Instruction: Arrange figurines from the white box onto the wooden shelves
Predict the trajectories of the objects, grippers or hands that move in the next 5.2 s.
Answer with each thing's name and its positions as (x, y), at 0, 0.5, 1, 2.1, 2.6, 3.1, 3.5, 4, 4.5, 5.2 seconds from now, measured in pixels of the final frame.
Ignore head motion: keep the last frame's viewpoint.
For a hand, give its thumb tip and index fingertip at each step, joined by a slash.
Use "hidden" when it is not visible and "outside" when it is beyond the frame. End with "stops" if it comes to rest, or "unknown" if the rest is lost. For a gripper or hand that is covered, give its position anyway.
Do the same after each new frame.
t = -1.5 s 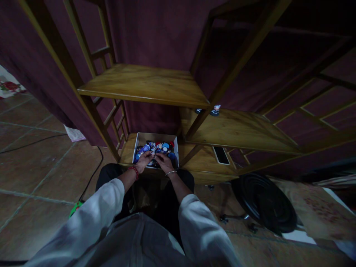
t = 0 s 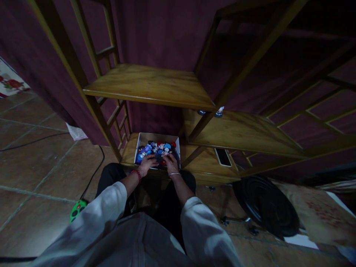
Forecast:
small white cat figurine on a dark round base: hidden hidden hidden (156, 158) (156, 157) (158, 156) (159, 156) (160, 152) (160, 151) (159, 149)
left hand: (157, 160)/(156, 157) (156, 160)/(154, 157) (155, 159)/(154, 157) (153, 158)/(152, 157) (154, 159)/(155, 155) (153, 159)/(155, 155) (153, 159)/(153, 156) (154, 156)/(154, 152) (154, 155)/(154, 150) (155, 154)/(154, 149)
right hand: (164, 155)/(165, 156) (159, 156)/(160, 153) (159, 157)/(159, 155) (158, 157)/(158, 156) (158, 158)/(159, 153) (158, 158)/(159, 154) (157, 158)/(159, 154) (158, 155)/(158, 150) unknown

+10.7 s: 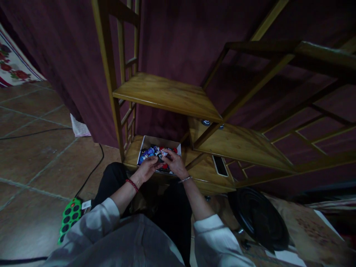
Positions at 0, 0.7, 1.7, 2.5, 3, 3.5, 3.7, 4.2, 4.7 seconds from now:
small white cat figurine on a dark round base: (163, 155) (168, 158) (164, 162) (164, 158) (168, 157) (181, 162) (187, 165) (211, 170) (227, 167)
left hand: (159, 159)/(156, 159) (164, 160)/(163, 161) (160, 163)/(160, 164) (161, 160)/(159, 161) (165, 158)/(163, 159) (178, 166)/(175, 164) (184, 168)/(182, 166) (207, 172)/(204, 170) (226, 168)/(221, 168)
right hand: (162, 157)/(161, 151) (169, 161)/(167, 156) (165, 165)/(162, 160) (165, 161)/(162, 155) (170, 161)/(167, 156) (181, 166)/(178, 163) (187, 167)/(183, 165) (212, 174)/(207, 170) (228, 171)/(223, 167)

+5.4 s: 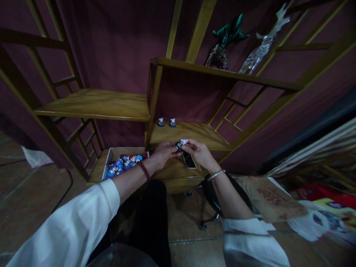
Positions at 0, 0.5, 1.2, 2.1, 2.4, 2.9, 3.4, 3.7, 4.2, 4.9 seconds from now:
small white cat figurine on a dark round base: (182, 144) (185, 137) (189, 132) (188, 124) (187, 124) stops
left hand: (180, 148)/(179, 147) (185, 142)/(183, 138) (184, 139)/(187, 134) (189, 137)/(188, 131) (190, 136)/(187, 131) (190, 135)/(185, 130) stops
right hand: (181, 147)/(179, 143) (185, 140)/(183, 137) (188, 133)/(188, 132) (187, 126)/(186, 125) (187, 125)/(185, 124) stops

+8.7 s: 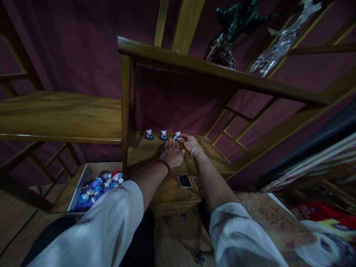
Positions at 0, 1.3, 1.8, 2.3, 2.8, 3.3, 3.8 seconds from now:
left hand: (184, 151)/(177, 143) (172, 153)/(170, 147) (170, 151)/(166, 142) (174, 149)/(173, 139) (174, 147)/(170, 138) stops
right hand: (178, 139)/(176, 137) (176, 141)/(181, 133) stops

